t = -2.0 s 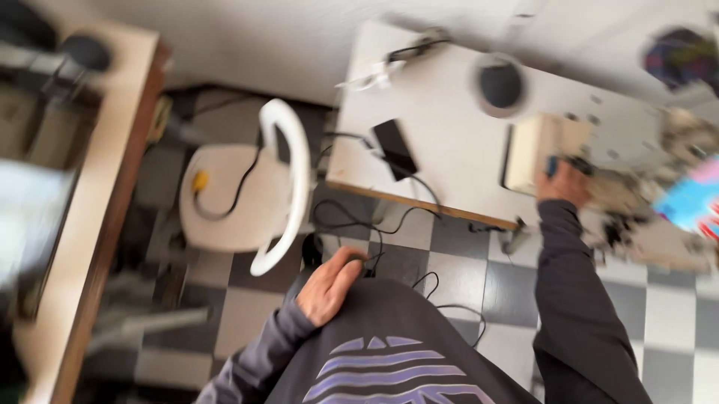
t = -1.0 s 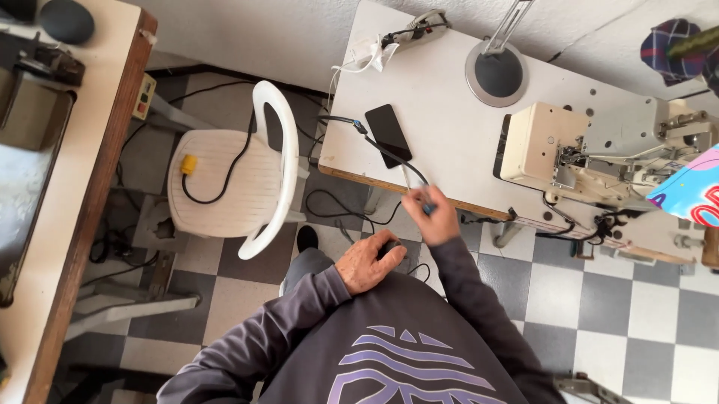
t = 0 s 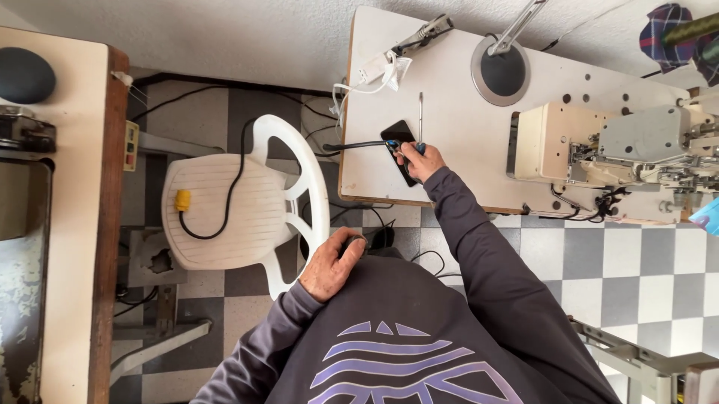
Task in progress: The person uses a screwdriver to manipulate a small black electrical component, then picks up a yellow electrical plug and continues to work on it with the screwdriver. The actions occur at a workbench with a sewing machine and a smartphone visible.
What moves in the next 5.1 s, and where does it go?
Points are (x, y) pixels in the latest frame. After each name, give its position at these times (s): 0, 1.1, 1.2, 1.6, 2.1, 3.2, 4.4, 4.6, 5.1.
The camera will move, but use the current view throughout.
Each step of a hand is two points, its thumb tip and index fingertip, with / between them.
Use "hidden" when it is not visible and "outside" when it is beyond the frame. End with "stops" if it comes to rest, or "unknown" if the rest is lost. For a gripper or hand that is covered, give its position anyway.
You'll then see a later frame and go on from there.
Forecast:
blue-handled screwdriver: (421, 135) (451, 186) (449, 186) (456, 193) (437, 194) (404, 179) (408, 193) (418, 203) (467, 259)
round black electrical plug: (355, 244) (400, 209) (397, 209) (396, 215) (392, 212) (346, 183) (349, 201) (368, 224) (396, 245)
black cable with yellow plug: (354, 145) (377, 171) (376, 171) (373, 175) (369, 179) (350, 169) (349, 169) (364, 173) (364, 173)
left hand: (363, 237)/(366, 237) (405, 188)/(404, 196) (403, 192)/(402, 199) (399, 194)/(398, 201) (392, 188)/(392, 199) (359, 181)/(348, 172) (360, 205)/(349, 191) (385, 230)/(381, 214) (406, 258)/(412, 228)
right hand: (402, 145)/(397, 153) (433, 193)/(425, 204) (431, 192)/(425, 206) (433, 210)/(427, 205) (419, 208)/(426, 204) (393, 192)/(401, 188) (398, 203)/(401, 201) (434, 212)/(420, 206) (481, 270)/(474, 255)

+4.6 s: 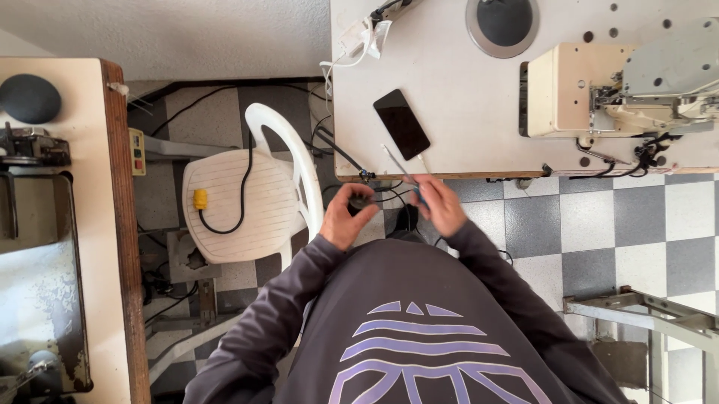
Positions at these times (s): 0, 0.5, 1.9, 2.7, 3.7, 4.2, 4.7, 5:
blue-handled screwdriver: (408, 176) (450, 229) (433, 233) (425, 233) (421, 234) (420, 228) (436, 211) (443, 174)
round black electrical plug: (358, 203) (377, 221) (384, 214) (380, 222) (375, 216) (374, 196) (404, 199) (399, 204)
left hand: (377, 208)/(371, 191) (391, 234)/(391, 202) (372, 196)/(394, 206) (377, 207)/(387, 218) (362, 182)/(385, 206) (360, 168)/(391, 195) (390, 179)/(425, 205) (392, 182)/(418, 213)
right hand: (425, 184)/(412, 180) (465, 238)/(456, 224) (456, 248)/(443, 239) (444, 242)/(430, 233) (434, 248)/(423, 232) (434, 239)/(424, 223) (455, 221)/(437, 211) (430, 190)/(438, 171)

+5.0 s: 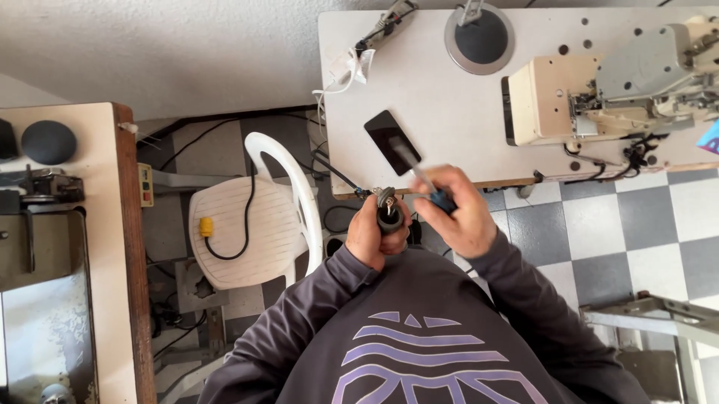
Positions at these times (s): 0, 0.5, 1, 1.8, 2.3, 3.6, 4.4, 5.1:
blue-handled screwdriver: (425, 182) (411, 186) (442, 206) (403, 221) (393, 212) (404, 230) (403, 216) (402, 216)
round black electrical plug: (389, 214) (395, 225) (417, 232) (384, 245) (377, 236) (383, 233) (384, 229) (391, 236)
left hand: (380, 194)/(407, 222) (386, 197)/(414, 237) (417, 233)/(423, 235) (385, 251)/(386, 247) (377, 240)/(377, 230) (402, 251)/(391, 211) (395, 234)/(393, 211) (412, 259)/(391, 195)
right hand: (413, 198)/(420, 180) (409, 201)/(412, 194) (432, 222)/(439, 212) (395, 242)/(404, 228) (397, 222)/(390, 222) (397, 241)/(406, 235) (393, 233)/(397, 218) (395, 239)/(391, 223)

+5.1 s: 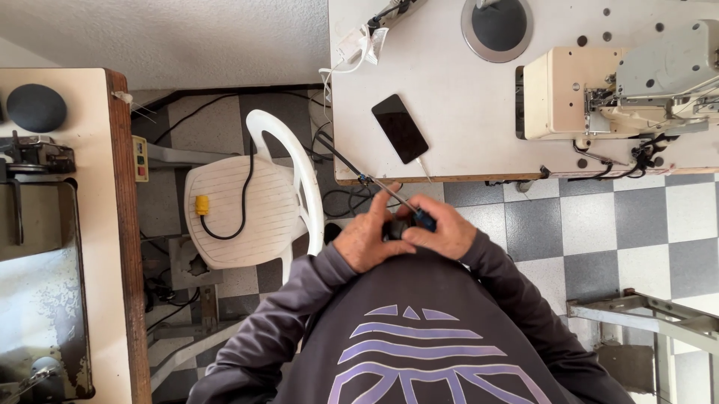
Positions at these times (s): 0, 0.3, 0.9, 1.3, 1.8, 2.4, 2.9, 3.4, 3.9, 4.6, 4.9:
blue-handled screwdriver: (409, 206) (412, 210) (424, 214) (416, 212) (431, 191) (464, 226) (461, 223) (434, 200) (427, 181) (441, 185) (440, 188)
round black electrical plug: (397, 227) (400, 227) (404, 232) (402, 226) (384, 237) (412, 234) (412, 232) (398, 202) (390, 188) (389, 192) (391, 199)
left hand: (416, 251)/(398, 185) (425, 249)/(394, 194) (416, 242)/(400, 222) (414, 227)/(402, 221) (397, 234)/(374, 221) (422, 242)/(407, 213) (427, 238)/(415, 214) (402, 198)/(398, 183) (384, 183)/(385, 172) (392, 193)/(391, 175) (400, 202)/(392, 177)
right hand: (401, 230)/(397, 213) (402, 232)/(405, 220) (414, 229)/(415, 229) (413, 220)/(416, 227) (447, 205)/(430, 191) (486, 229)/(462, 224) (484, 220)/(459, 221) (451, 213)/(434, 198) (437, 197)/(427, 176) (469, 189)/(445, 185) (467, 185)/(442, 185)

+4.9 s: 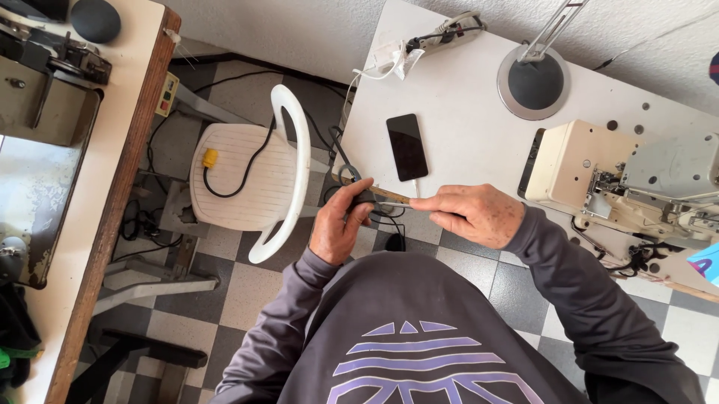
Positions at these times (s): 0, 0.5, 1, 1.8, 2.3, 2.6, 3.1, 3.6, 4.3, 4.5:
blue-handled screwdriver: (410, 205) (411, 218) (412, 224) (401, 221) (394, 207) (390, 193) (410, 199) (398, 199) (391, 199) (393, 203)
round black electrical plug: (362, 200) (350, 213) (363, 218) (354, 204) (351, 194) (357, 173) (359, 190) (352, 190) (351, 192) (356, 199)
left hand: (370, 205)/(370, 180) (367, 222)/(367, 187) (371, 228)/(376, 192) (363, 211)/(365, 179) (362, 197)/(360, 176) (361, 176)/(358, 158) (366, 189)/(370, 174) (360, 194)/(363, 174) (355, 190)/(365, 179) (355, 191)/(365, 181)
right hand: (435, 211)/(413, 203) (433, 228)/(411, 216) (431, 228)/(409, 221) (415, 230)/(398, 215) (403, 225)/(391, 207) (401, 208)/(390, 187) (423, 207)/(401, 198) (417, 208)/(395, 198) (408, 209)/(389, 198) (408, 211)/(391, 200)

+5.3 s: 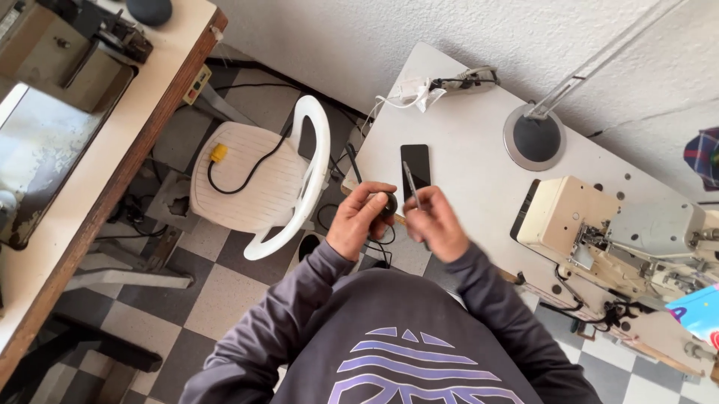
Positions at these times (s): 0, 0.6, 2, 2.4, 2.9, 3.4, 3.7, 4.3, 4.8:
blue-handled screwdriver: (416, 195) (431, 201) (409, 275) (402, 252) (406, 258) (402, 258) (422, 242) (419, 243) (420, 233)
round black electrical plug: (385, 205) (405, 208) (397, 285) (391, 270) (391, 269) (393, 271) (392, 258) (397, 249) (396, 242)
left hand: (382, 195)/(393, 187) (402, 225)/(399, 193) (405, 308)/(397, 274) (406, 291)/(399, 235) (399, 286)/(395, 256) (409, 291)/(397, 262) (383, 254)/(397, 241) (396, 266)/(380, 233) (400, 259)/(393, 229)
right hand: (412, 212)/(410, 202) (423, 213)/(413, 195) (409, 291)/(411, 293) (397, 261)/(401, 286) (399, 265)/(399, 285) (402, 267)/(403, 285) (402, 264)/(406, 247) (396, 262)/(399, 235) (394, 249)/(404, 229)

